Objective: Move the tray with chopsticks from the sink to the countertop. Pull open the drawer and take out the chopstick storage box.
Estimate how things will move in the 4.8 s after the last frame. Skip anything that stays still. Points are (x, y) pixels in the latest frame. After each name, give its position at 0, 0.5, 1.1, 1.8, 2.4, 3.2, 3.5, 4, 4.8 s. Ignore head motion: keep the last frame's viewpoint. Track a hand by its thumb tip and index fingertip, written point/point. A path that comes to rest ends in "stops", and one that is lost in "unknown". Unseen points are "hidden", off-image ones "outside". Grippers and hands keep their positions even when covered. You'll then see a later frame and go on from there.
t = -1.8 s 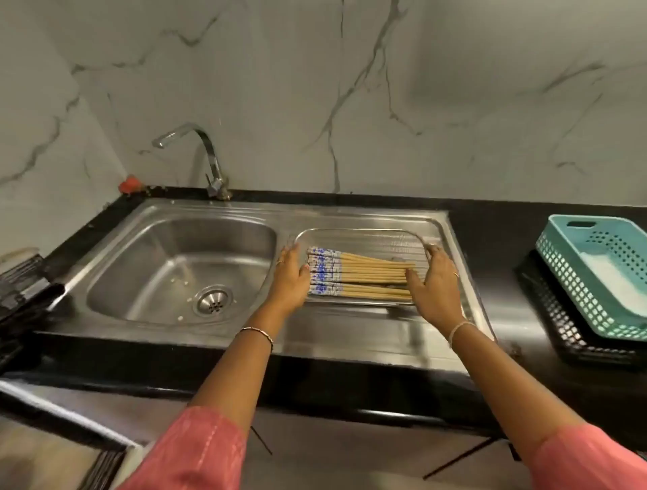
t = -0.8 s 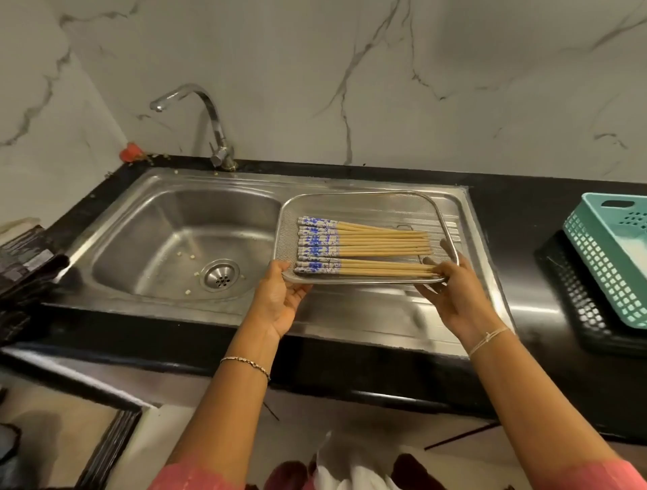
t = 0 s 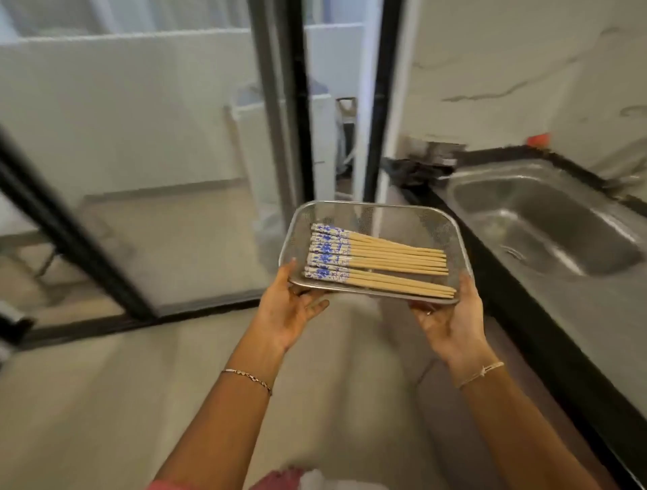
metal mesh tray: (374, 253) outside outside hidden hidden hidden hidden hidden hidden
bunch of blue-patterned wooden chopsticks: (378, 283) (6, 375) outside hidden hidden hidden hidden hidden hidden
left hand: (298, 263)/(316, 265) outside unknown
right hand: (459, 269)/(433, 262) (101, 298)/(73, 316) outside unknown

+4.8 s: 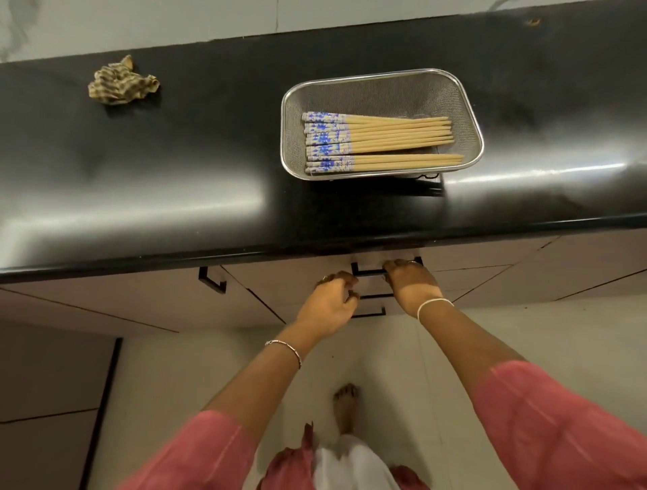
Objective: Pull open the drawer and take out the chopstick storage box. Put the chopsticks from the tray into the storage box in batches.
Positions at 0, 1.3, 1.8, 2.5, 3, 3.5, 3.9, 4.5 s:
kitchen drawer with black handle: (386, 265) (413, 340) (413, 343) (414, 336) stops
bunch of blue-patterned wooden chopsticks: (382, 163) (382, 163) (382, 163) (382, 163) (372, 161) (371, 155) (395, 105) (434, 280)
left hand: (359, 293)/(358, 280) (401, 435)/(389, 430) (401, 448)/(388, 438) (366, 223)/(360, 197) (347, 183)/(343, 170) (347, 184)/(343, 170) (366, 160)/(338, 127) (427, 240)/(437, 227)
right hand: (388, 274)/(386, 266) (456, 410)/(470, 440) (464, 429)/(478, 456) (430, 179)/(422, 177) (379, 168)/(375, 153) (384, 157)/(380, 159) (405, 118)/(401, 122) (417, 274)/(397, 278)

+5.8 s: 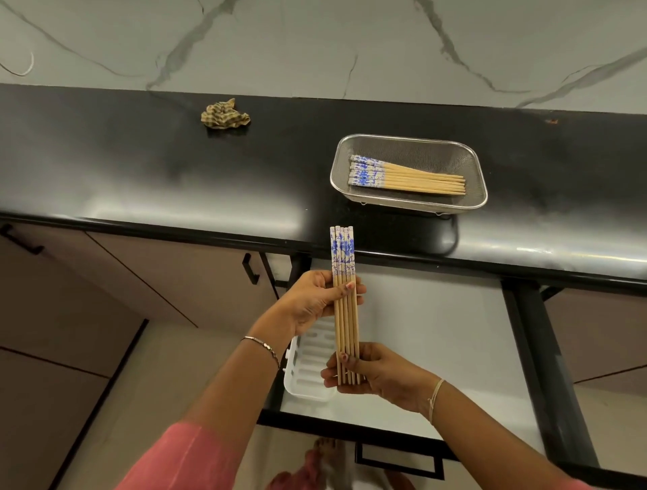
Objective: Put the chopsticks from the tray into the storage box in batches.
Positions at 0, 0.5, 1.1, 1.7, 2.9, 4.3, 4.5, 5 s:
bunch of blue-patterned wooden chopsticks: (346, 305) (315, 323) (327, 341) (329, 345) (332, 336) stops
bunch of blue-patterned wooden chopsticks: hidden hidden hidden hidden hidden (401, 171) (410, 164) (417, 140)
left hand: (353, 286)/(360, 281) (322, 335)/(325, 334) (331, 351)/(326, 350) (333, 353)/(326, 350) (352, 253)/(349, 253) (371, 175)/(372, 172) (372, 158)/(367, 144) (397, 126)/(407, 131)
right hand: (338, 353)/(326, 363) (349, 350)/(346, 367) (337, 363)/(339, 349) (337, 365)/(338, 353) (387, 271)/(385, 269) (415, 174)/(407, 171) (426, 166)/(416, 163) (413, 144)/(401, 147)

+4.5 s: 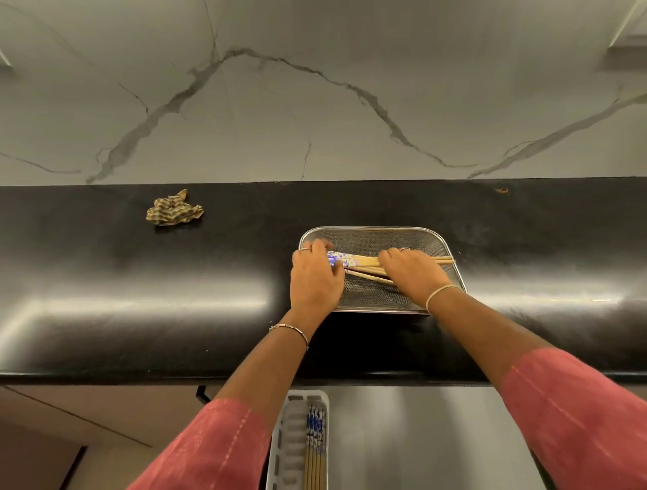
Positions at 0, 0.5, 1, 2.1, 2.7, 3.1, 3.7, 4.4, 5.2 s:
bunch of blue-patterned wooden chopsticks: (380, 263) (386, 253) (360, 395) outside (293, 489) outside outside outside outside
left hand: (339, 261)/(330, 245) (362, 241)/(373, 242) (361, 370)/(371, 366) (304, 486)/(310, 488) (295, 473)/(290, 475) (295, 483)/(293, 478) (292, 485)/(286, 472) outside outside/(301, 489)
right hand: (397, 263)/(386, 258) (383, 260)/(369, 261) (348, 404)/(331, 413) outside outside stops

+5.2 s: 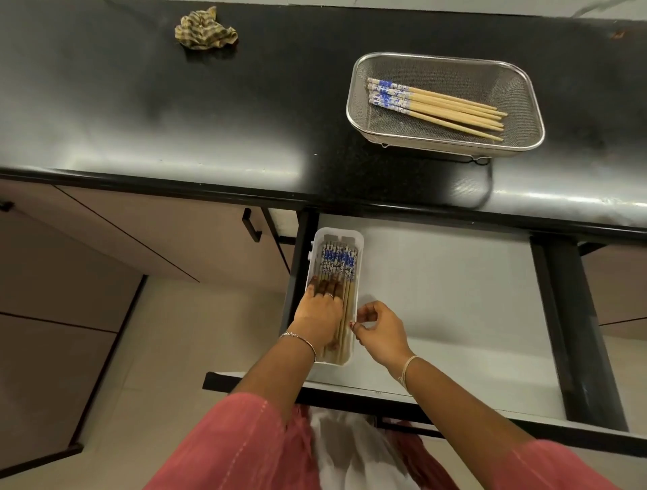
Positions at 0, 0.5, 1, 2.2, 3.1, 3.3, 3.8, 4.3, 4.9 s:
bunch of blue-patterned wooden chopsticks: hidden hidden hidden (432, 114) (435, 107) (436, 108) (456, 60) (427, 140) (347, 266)
left hand: (333, 325)/(332, 301) (330, 319)/(333, 298) (360, 309)/(352, 281) (421, 111)/(406, 120) (411, 111)/(399, 124) (410, 111)/(399, 124) (414, 88)/(407, 83) (419, 100)/(432, 100) (351, 240)/(352, 238)
right hand: (350, 323)/(357, 315) (350, 322)/(357, 314) (364, 302)/(371, 299) (445, 120)/(441, 100) (444, 97)/(436, 100) (444, 96)/(436, 101) (466, 72)/(457, 64) (416, 137)/(403, 149) (341, 270)/(328, 277)

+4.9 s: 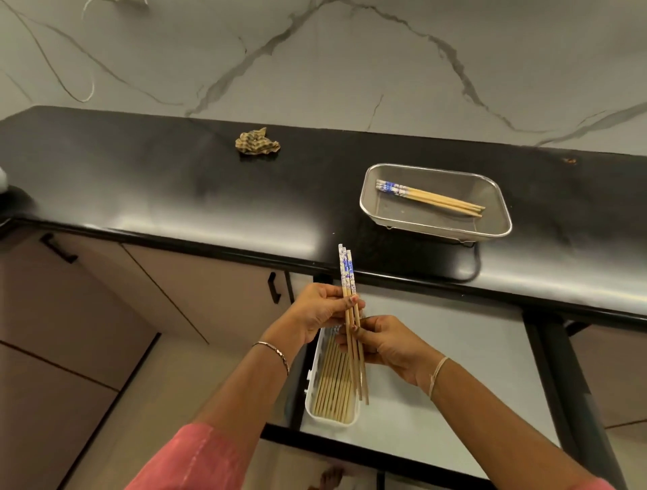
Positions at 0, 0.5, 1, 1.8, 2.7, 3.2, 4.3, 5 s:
bunch of blue-patterned wooden chopsticks: (354, 322) (342, 351) (340, 361) (339, 363) hidden hidden hidden hidden
left hand: (358, 300)/(359, 300) (338, 337)/(333, 328) (327, 415)/(327, 345) (324, 404)/(332, 348) (322, 411)/(331, 371) (335, 435)/(337, 367) (413, 234)/(413, 218) (416, 213)/(407, 212)
right hand: (349, 325)/(338, 330) (336, 353)/(331, 351) (332, 361)/(328, 359) (335, 360)/(339, 355) (346, 347)/(326, 323) (348, 348)/(330, 328) (450, 229)/(444, 224) (436, 208)/(439, 193)

